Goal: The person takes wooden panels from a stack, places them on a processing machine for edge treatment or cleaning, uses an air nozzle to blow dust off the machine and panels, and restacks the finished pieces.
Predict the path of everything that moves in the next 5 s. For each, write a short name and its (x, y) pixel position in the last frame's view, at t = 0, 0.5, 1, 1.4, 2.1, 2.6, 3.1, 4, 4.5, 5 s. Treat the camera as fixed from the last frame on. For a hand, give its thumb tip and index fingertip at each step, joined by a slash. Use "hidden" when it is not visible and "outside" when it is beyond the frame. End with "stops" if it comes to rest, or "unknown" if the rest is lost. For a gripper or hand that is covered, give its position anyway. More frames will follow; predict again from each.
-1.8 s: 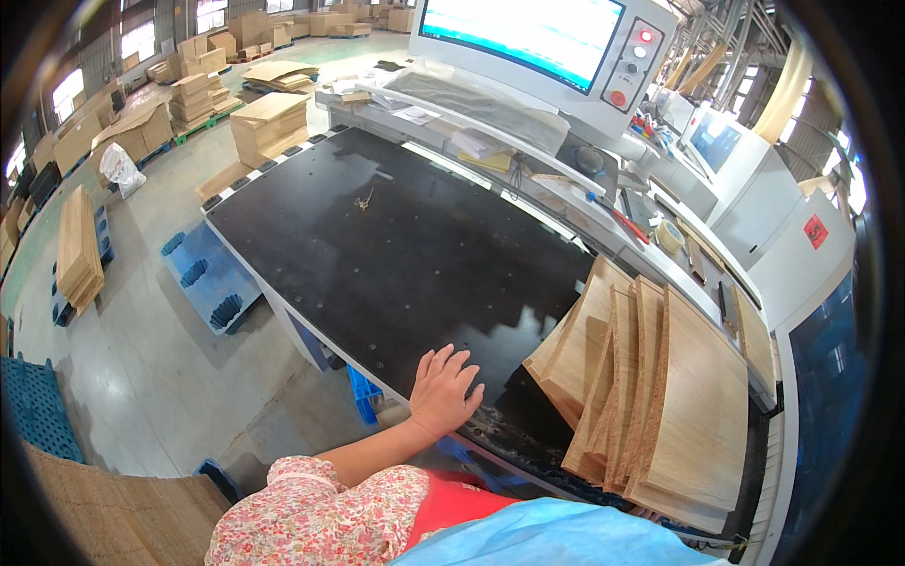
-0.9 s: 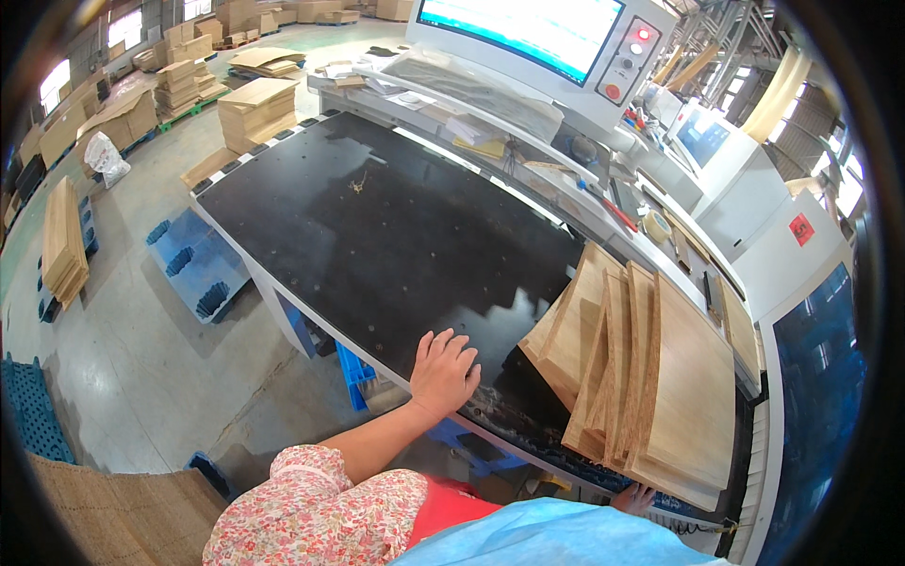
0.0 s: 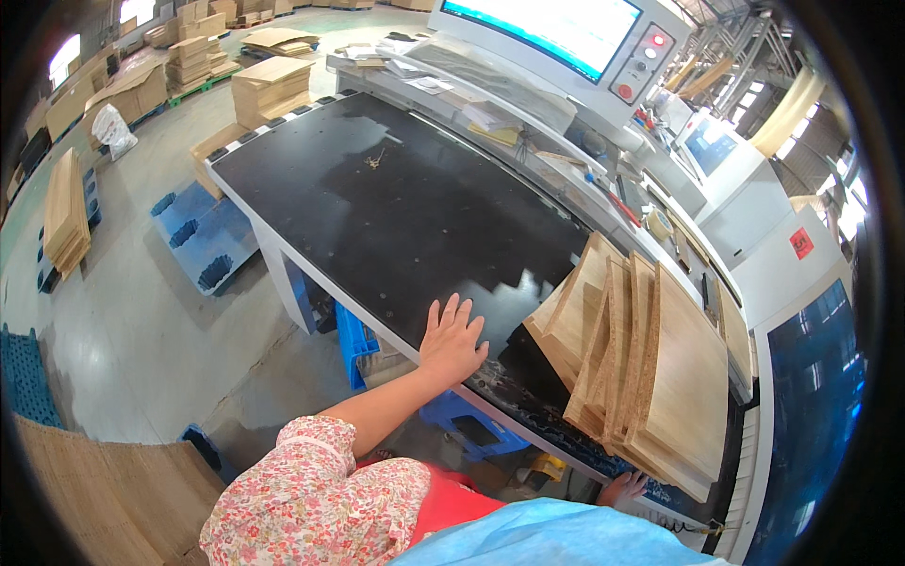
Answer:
left hand: (485, 344)/(480, 319) (488, 343)/(480, 306) (488, 346)/(481, 309) (488, 342)/(479, 308) (494, 340)/(483, 310) (480, 344)/(478, 325) (512, 500)/(529, 491) (639, 487)/(655, 466) (643, 471)/(655, 448) (648, 446)/(641, 430)
right hand: (629, 473)/(640, 468) (630, 472)/(641, 469) (632, 474)/(642, 472) (630, 466)/(646, 463) (632, 435)/(648, 425) (625, 460)/(643, 450) (496, 552)/(497, 550) (595, 559)/(602, 561) (687, 529)/(693, 536) (713, 512)/(718, 507)

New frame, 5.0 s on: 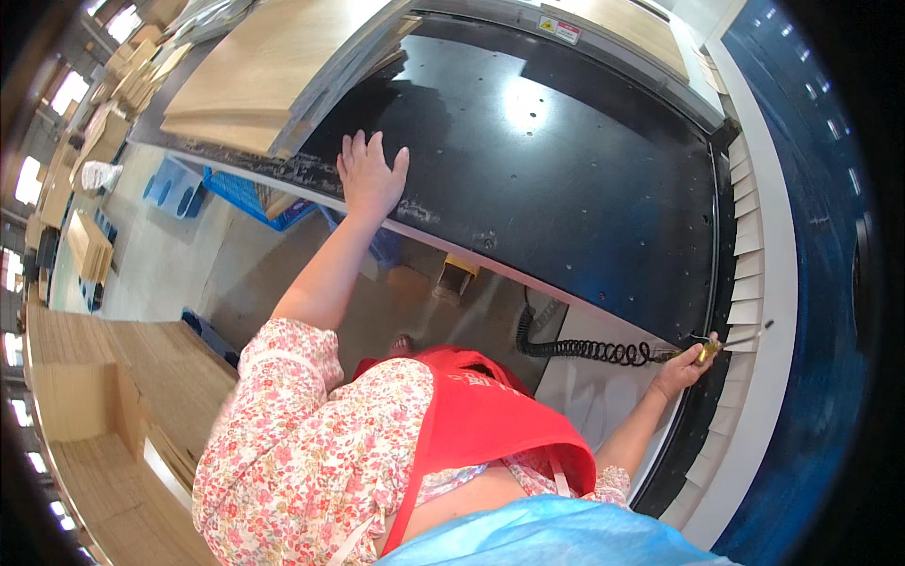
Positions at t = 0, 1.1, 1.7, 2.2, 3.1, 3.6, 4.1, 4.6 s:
brass air blow gun with coiled hose: (710, 347) (713, 390) (703, 341) hidden hidden hidden hidden hidden
left hand: (404, 154)/(374, 132) (408, 150)/(384, 131) (390, 155)/(379, 150) (443, 271)/(435, 230) (375, 377)/(374, 376) (385, 402)/(384, 404) (387, 383)/(387, 383) (388, 385)/(387, 385)
right hand: (701, 343)/(716, 337) (701, 377)/(710, 376) (677, 322)/(694, 329) (532, 205)/(542, 181) (480, 194)/(489, 170) (478, 188)/(484, 167) (488, 180)/(492, 162) (488, 181)/(491, 163)

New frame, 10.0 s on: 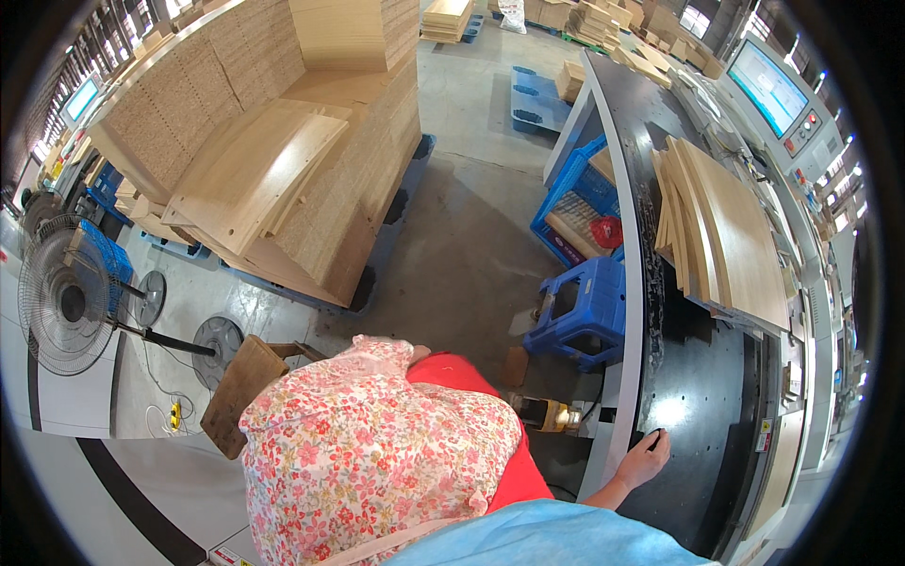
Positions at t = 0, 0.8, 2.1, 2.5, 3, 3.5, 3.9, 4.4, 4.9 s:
wooden panel with drilled holes: hidden hidden (726, 475) (680, 477) (773, 535) (760, 522) (711, 494) (726, 526) (796, 421)

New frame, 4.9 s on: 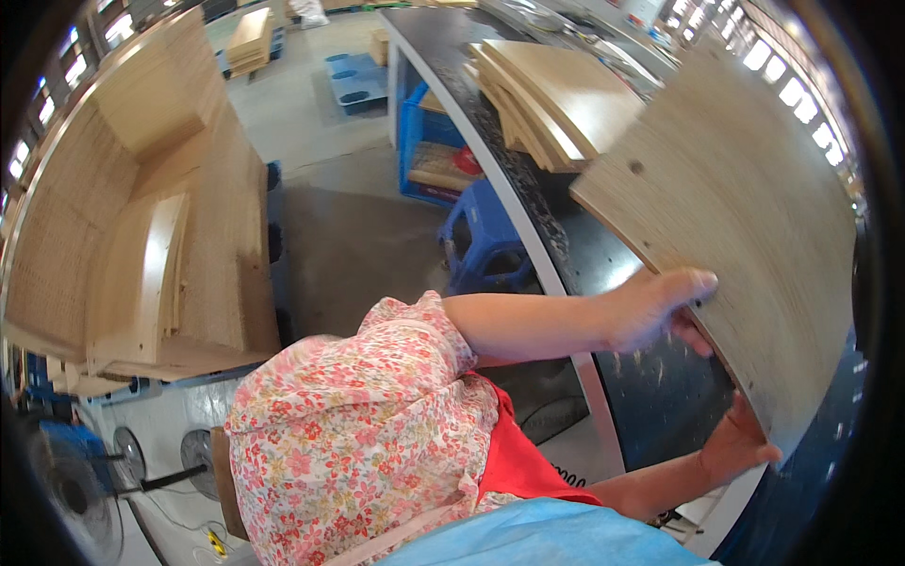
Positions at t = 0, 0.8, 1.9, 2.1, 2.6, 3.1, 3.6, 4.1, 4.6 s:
wooden panel with drilled holes: (735, 233) (171, 224) (139, 237) stops
plain light wooden panel: (568, 88) (583, 92) (643, 220) (642, 241) (671, 343) (699, 377) (738, 408) stops
left hand: (712, 274)/(730, 273) (179, 245)/(187, 236) (529, 177)/(563, 187) (595, 235)/(598, 217) (590, 367)/(568, 367) (623, 337)/(636, 326) (686, 396)/(694, 385) (690, 402)/(710, 375) (688, 399)/(708, 372)
right hand: (780, 444)/(788, 394) (596, 148)/(620, 155) (668, 351)/(675, 332) (638, 370)/(661, 369) (641, 380)/(651, 384) (660, 410)/(669, 413) (693, 442)/(697, 461) (697, 426)/(699, 445) (699, 421)/(700, 440)

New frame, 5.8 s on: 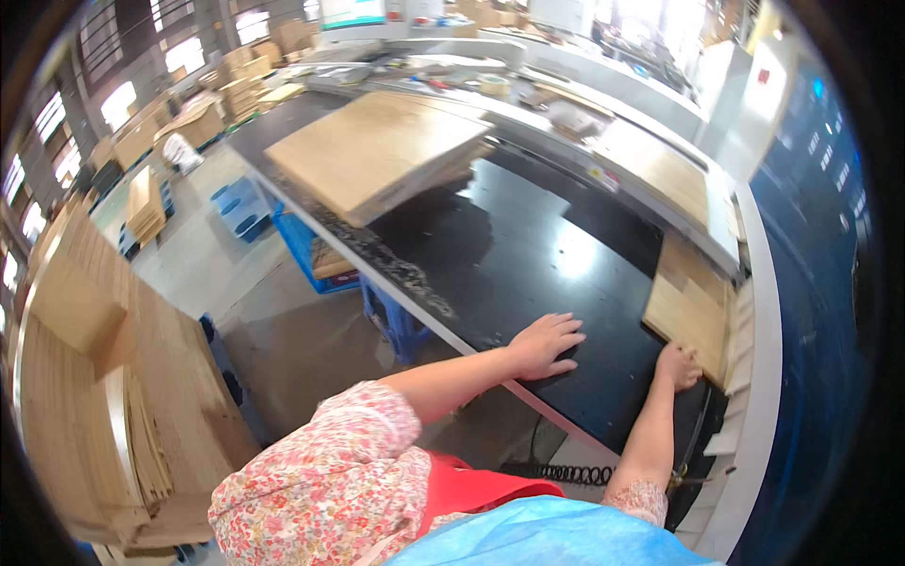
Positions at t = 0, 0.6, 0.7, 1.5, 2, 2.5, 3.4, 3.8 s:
plain light wooden panel: (690, 308) (685, 335) (685, 335) (685, 335) (685, 335) (685, 335) (685, 335) hidden
left hand: (567, 364)/(577, 333) (180, 428)/(168, 413) (179, 443)/(171, 429) (127, 403)/(118, 398) (127, 403)/(119, 399) (127, 404)/(119, 398) (124, 414)/(117, 410) (221, 306)/(217, 300)
right hand: (679, 344)/(693, 353) (463, 322)/(475, 288) (465, 320)/(477, 285) (475, 315)/(488, 287) (480, 314)/(492, 285) (478, 314)/(493, 287) (500, 296)/(510, 288) (509, 308)/(521, 303)

